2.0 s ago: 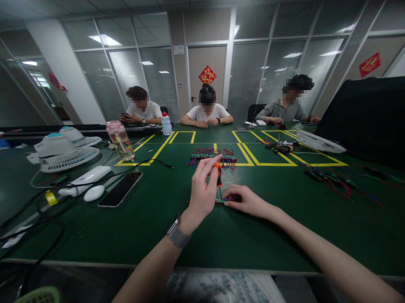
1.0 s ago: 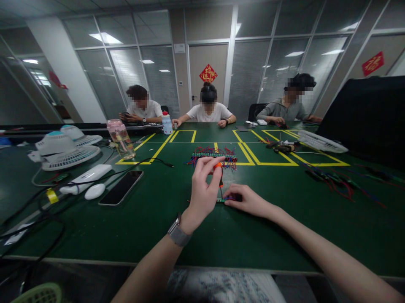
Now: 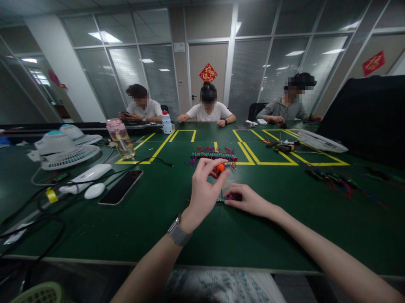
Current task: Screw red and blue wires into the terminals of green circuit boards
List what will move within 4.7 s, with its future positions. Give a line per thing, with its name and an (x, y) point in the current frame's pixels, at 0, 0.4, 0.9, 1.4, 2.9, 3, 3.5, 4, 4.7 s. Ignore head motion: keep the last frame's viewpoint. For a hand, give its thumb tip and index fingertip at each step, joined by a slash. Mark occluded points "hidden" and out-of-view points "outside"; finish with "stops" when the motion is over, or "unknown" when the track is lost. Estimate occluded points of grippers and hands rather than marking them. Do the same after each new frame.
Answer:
left hand: (227, 171)/(228, 163) (219, 165)/(225, 158) (221, 167)/(227, 160) (219, 168)/(226, 158) (223, 171)/(226, 159) (223, 171)/(226, 159) (223, 170)/(227, 156) (224, 170)/(227, 157) (227, 172)/(231, 160)

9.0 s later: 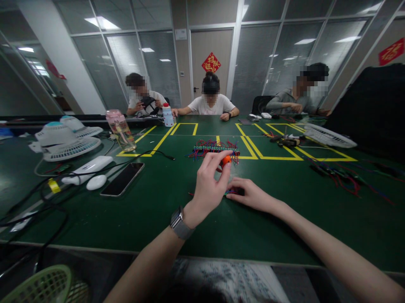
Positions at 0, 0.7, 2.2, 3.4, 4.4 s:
left hand: (228, 164)/(234, 154) (228, 164)/(234, 153) (221, 160)/(231, 151) (219, 160)/(226, 145) (221, 161)/(229, 149)

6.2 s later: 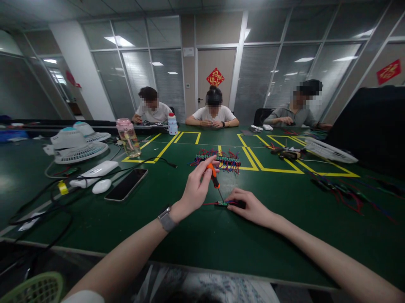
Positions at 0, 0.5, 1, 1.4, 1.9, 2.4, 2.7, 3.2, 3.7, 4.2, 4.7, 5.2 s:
left hand: (212, 170)/(217, 158) (212, 172)/(219, 159) (212, 175)/(218, 160) (220, 179)/(222, 165) (223, 182)/(223, 165) (221, 178)/(220, 166) (212, 173)/(217, 159) (212, 175)/(218, 159) (215, 177)/(220, 158) (216, 177)/(221, 162) (221, 179)/(223, 164) (221, 179)/(221, 169)

